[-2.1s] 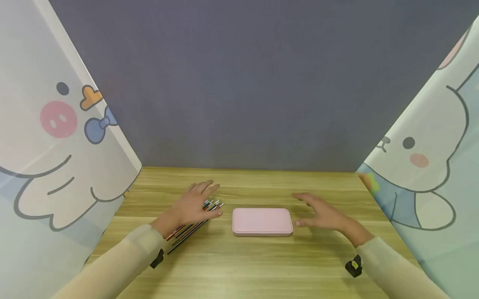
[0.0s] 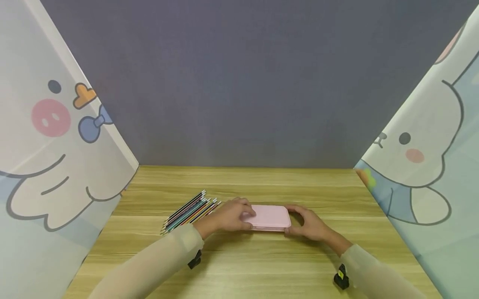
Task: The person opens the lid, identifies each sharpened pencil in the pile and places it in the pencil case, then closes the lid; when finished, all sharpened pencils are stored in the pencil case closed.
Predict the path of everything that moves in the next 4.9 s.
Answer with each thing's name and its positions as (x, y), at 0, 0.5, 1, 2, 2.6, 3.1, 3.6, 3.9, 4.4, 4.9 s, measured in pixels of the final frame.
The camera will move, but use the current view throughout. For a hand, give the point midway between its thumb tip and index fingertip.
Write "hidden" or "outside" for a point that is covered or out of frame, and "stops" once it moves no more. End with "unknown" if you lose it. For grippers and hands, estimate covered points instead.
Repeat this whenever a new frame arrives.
left hand: (254, 226) (258, 225) (259, 226) (262, 222) (268, 221) (264, 222) (247, 223) (233, 215) (231, 198) (229, 190)

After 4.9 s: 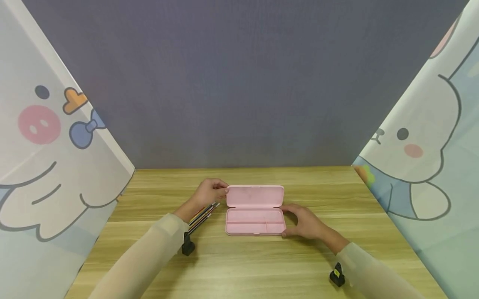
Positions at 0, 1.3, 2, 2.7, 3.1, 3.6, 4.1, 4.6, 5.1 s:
blue striped pencil: (182, 209) (182, 209) (182, 209) (182, 209) (182, 209) (182, 209) (182, 208) (184, 205) (213, 201)
left hand: (227, 192) (226, 189) (195, 196) (175, 212) (175, 213) (174, 213) (174, 214) (176, 212) (207, 207)

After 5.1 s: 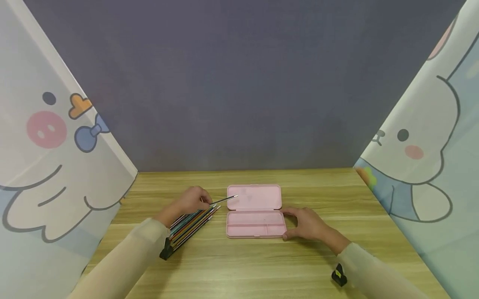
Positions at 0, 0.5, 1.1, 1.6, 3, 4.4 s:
blue striped pencil: (213, 203) (243, 211) (255, 218) (258, 221) stops
left hand: (208, 209) (239, 216) (251, 223) (254, 226) (201, 210) (180, 215)

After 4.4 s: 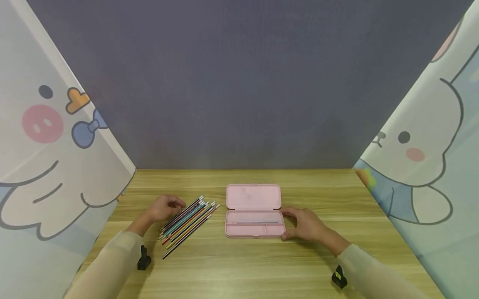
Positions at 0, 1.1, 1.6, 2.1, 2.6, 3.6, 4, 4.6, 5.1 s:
black pencil: (183, 212) (181, 211) (178, 207) (203, 205) (237, 208) (256, 218) stops
left hand: (178, 213) (175, 218) (174, 213) (199, 210) (235, 212) (256, 222) (256, 224) (243, 213) (205, 205)

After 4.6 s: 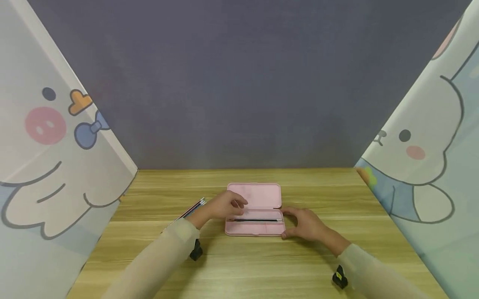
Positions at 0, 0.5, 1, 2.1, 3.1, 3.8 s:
red striped pencil: (184, 215) (184, 215) (184, 215) (183, 213) (194, 203) (239, 206)
left hand: (244, 212) (206, 204) (182, 211) (180, 216) (190, 208) (236, 212)

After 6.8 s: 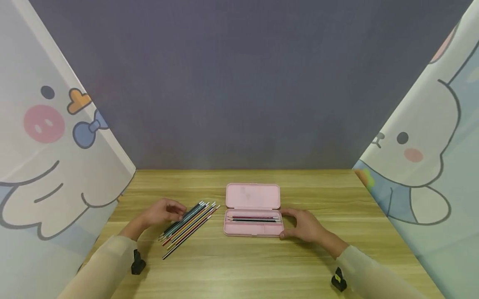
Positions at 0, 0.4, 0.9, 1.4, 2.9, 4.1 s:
dark green pencil: (182, 219) (182, 219) (182, 219) (182, 216) (241, 212) (255, 216)
left hand: (180, 218) (180, 220) (178, 220) (178, 221) (237, 217) (253, 221)

